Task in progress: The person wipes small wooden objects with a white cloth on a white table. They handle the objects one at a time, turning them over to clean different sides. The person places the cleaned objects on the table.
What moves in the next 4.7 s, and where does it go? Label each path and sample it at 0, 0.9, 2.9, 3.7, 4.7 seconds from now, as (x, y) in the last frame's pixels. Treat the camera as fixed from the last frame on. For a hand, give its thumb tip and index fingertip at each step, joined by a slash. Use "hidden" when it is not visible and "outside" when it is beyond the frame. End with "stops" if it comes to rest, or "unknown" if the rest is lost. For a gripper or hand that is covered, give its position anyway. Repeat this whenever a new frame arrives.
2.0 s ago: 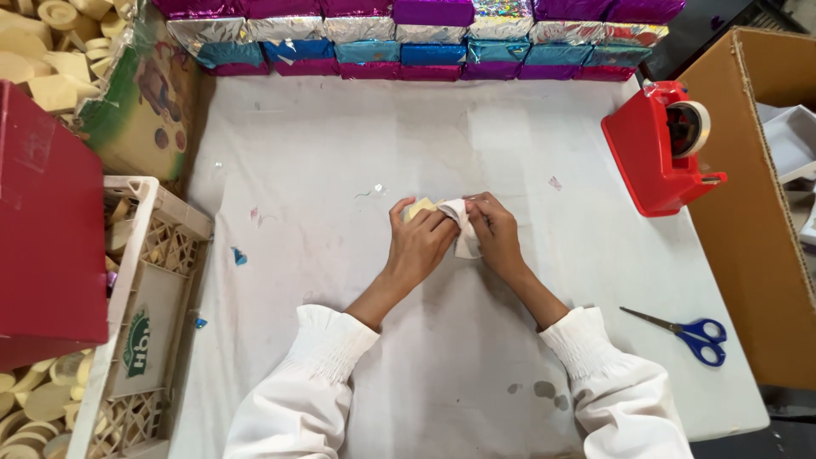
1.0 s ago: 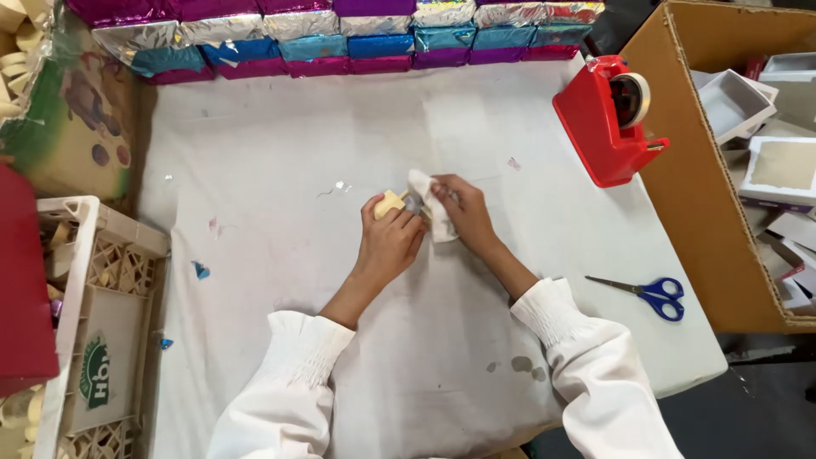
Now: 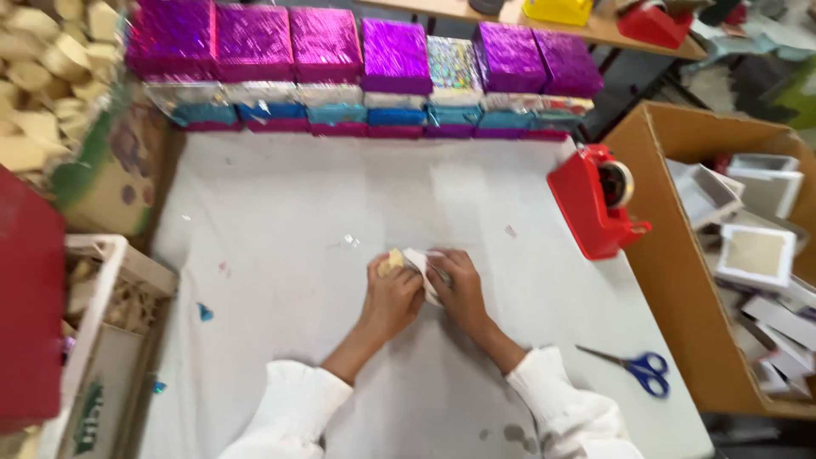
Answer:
white cloth: (422, 270) (418, 240) (441, 278) (436, 271) (444, 287)
left hand: (418, 291)/(420, 287) (416, 250)/(412, 248) outside (478, 323)/(461, 322) (460, 320)/(440, 293)
right hand: (429, 272)/(429, 260) (424, 227)/(425, 221) (442, 272)/(446, 257) (441, 281)/(445, 266) (444, 287)/(443, 275)

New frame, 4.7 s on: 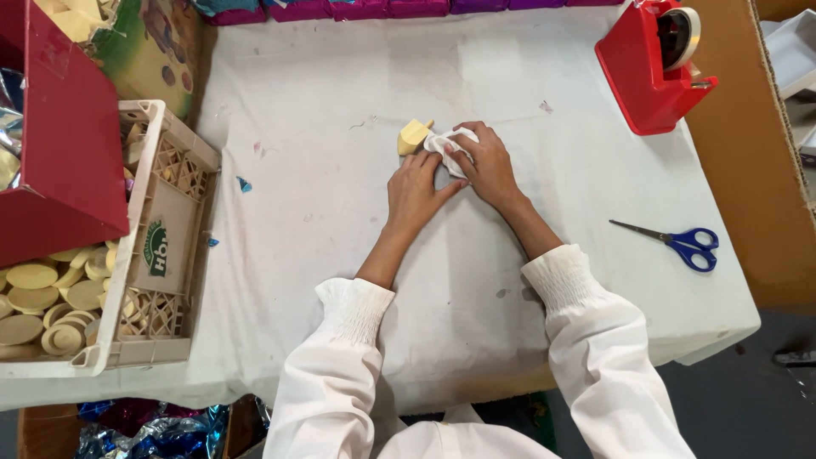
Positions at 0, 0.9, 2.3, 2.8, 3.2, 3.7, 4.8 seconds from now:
white cloth: (449, 149) (492, 126) (456, 158) (462, 152) (443, 159) (482, 135) (442, 151)
wooden dreidel: hidden (472, 155) hidden (455, 162) (457, 162) (459, 161) hidden
left hand: (466, 182)/(445, 156) (456, 168)/(450, 163) (437, 156)/(433, 168) (442, 158)/(438, 172) (436, 157)/(437, 170) (432, 151)/(436, 173) (432, 153)/(429, 151)
right hand: (448, 148)/(448, 138) (499, 124)/(501, 100) (457, 143)/(454, 129) (468, 122)/(474, 142) (442, 151)/(447, 146) (502, 111)/(489, 123) (441, 147)/(438, 134)

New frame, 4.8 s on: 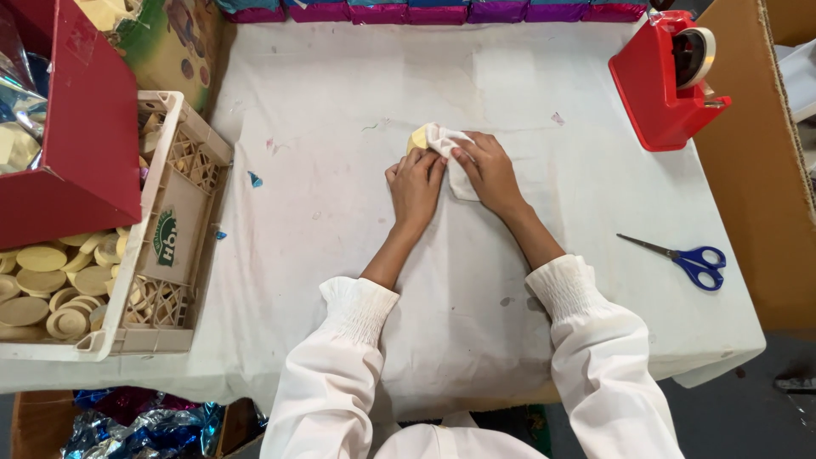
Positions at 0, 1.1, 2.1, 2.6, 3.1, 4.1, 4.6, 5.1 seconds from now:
white cloth: (454, 158) (461, 157) (485, 169) (480, 155) (520, 127) (496, 148) (495, 153) (485, 163)
wooden dreidel: hidden hidden (483, 168) (466, 149) (511, 127) (533, 141) stops
wooden dreidel: (420, 139) (420, 139) (420, 139) (420, 139) (420, 139) (474, 151) (488, 140) (467, 146)
left hand: (444, 160)/(441, 158) (454, 172)/(449, 168) (474, 184)/(486, 173) (459, 166)/(456, 159) (438, 157)/(422, 117) (477, 172)/(457, 133) (474, 171)/(476, 150) (472, 168)/(468, 144)
right hand: (453, 155)/(451, 141) (460, 148)/(461, 140) (489, 131)/(479, 144) (514, 125)/(478, 127) (544, 111)/(544, 104) (499, 132)/(500, 130) (509, 134)/(504, 121) (477, 143)/(487, 140)

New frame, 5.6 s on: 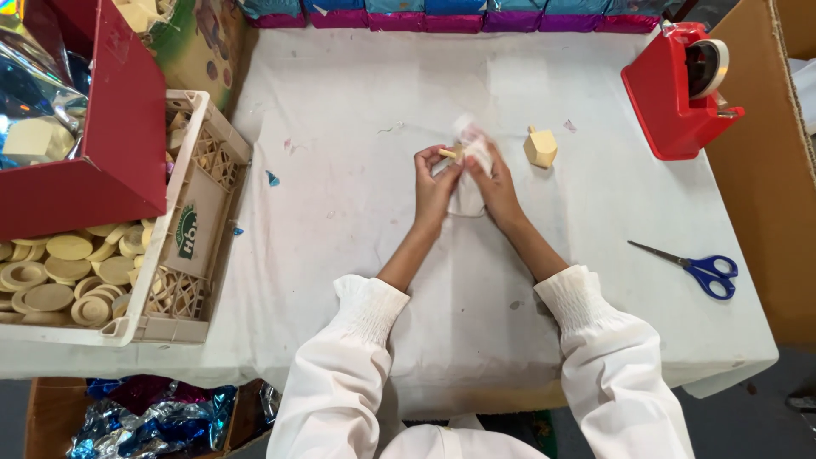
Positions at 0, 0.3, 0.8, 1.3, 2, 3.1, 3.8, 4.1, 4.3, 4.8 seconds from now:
white cloth: (471, 166) (493, 169) (493, 161) (500, 167) (487, 177) (502, 166) (521, 161) (514, 144) (504, 168) (577, 133)
wooden dreidel: (458, 154) (487, 156) (475, 163) (475, 164) (474, 166) (475, 170) (500, 176) (492, 157) (496, 168) (496, 167)
left hand: (456, 159)/(441, 147) (469, 161)/(462, 161) (470, 176)/(463, 174) (486, 196)/(477, 190) (467, 166)/(460, 168) (449, 156)/(449, 168) (484, 183)/(470, 184) (475, 168)/(467, 168) (483, 176)/(473, 174) (475, 174)/(470, 174)
right hand: (482, 147)/(492, 118) (500, 139)/(491, 146) (504, 137)/(495, 128) (507, 133)/(499, 146) (493, 142)/(484, 147) (514, 134)/(503, 144) (525, 128)/(517, 140) (555, 131)/(531, 118) (511, 135)/(498, 144) (596, 117)/(582, 124)

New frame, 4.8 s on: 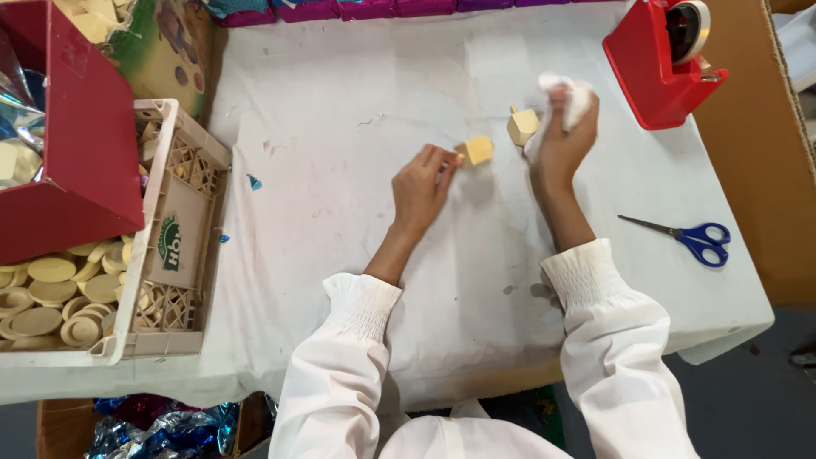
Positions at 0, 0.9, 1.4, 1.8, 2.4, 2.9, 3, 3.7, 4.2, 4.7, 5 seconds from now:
white cloth: (558, 110) (537, 118) (506, 125) (492, 147) (487, 133) (490, 138) (488, 137) (485, 131) stops
wooden dreidel: (523, 126) (523, 126) (469, 154) (465, 156) (458, 155) (400, 132) stops
wooden dreidel: (477, 152) (476, 168) (467, 178) stops
left hand: (457, 160)/(452, 161) (456, 166)/(453, 163) (460, 174)/(452, 149) (461, 180)/(454, 156) (447, 167)/(442, 145) (416, 145)/(383, 131) (418, 155)/(405, 154) outside (341, 286)/(338, 279) (111, 266)/(102, 275) (106, 263)/(94, 282)
right hand: (577, 92)/(564, 100) (542, 96)/(543, 94) (502, 117)/(501, 109) (476, 149)/(476, 146) (477, 138)/(480, 130) (479, 133)/(485, 127) (478, 131)/(483, 125) (475, 123)/(480, 115) stops

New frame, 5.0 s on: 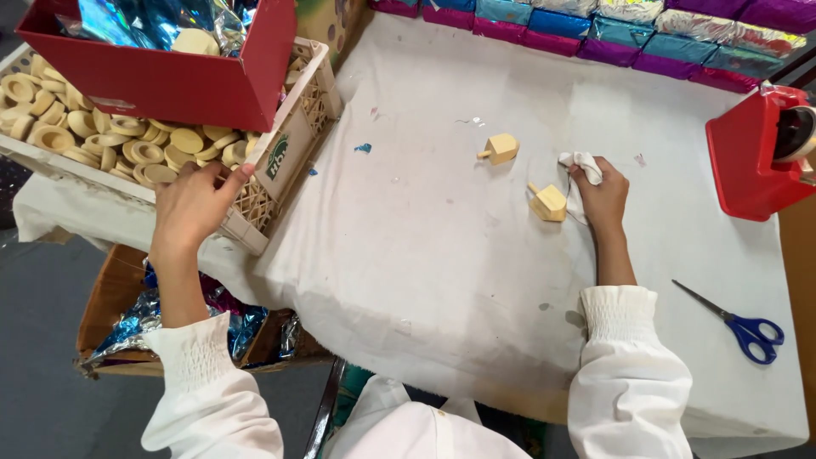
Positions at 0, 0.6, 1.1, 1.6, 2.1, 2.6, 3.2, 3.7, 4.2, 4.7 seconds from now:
white cloth: (578, 175) (582, 174) (582, 174) (581, 178) (582, 178) (581, 177) (584, 181) (558, 214) (607, 176) (574, 202)
wooden dreidel: (548, 203) (548, 203) (548, 203) (548, 203) (548, 203) (548, 203) (548, 203) (567, 192) (588, 181) hidden
small round wooden piece: hidden hidden hidden hidden hidden hidden (249, 212) (522, 197) (526, 202) (553, 205)
left hand: (248, 167)/(226, 181) (244, 177)/(219, 199) (254, 190)/(229, 210) (254, 197)/(216, 205) (241, 213)/(202, 202) (254, 198)/(203, 182) (271, 192)/(250, 190) (535, 197)/(538, 187) (523, 215)/(525, 209) (553, 223)/(552, 181)
right hand: (574, 167)/(578, 162) (576, 167)/(583, 160) (577, 169)/(581, 162) (577, 170)/(580, 164) (576, 171)/(583, 163) (575, 172)/(582, 163) (577, 174)/(586, 165) (539, 211)/(554, 189) (586, 187)/(614, 163) (620, 198)/(576, 176)

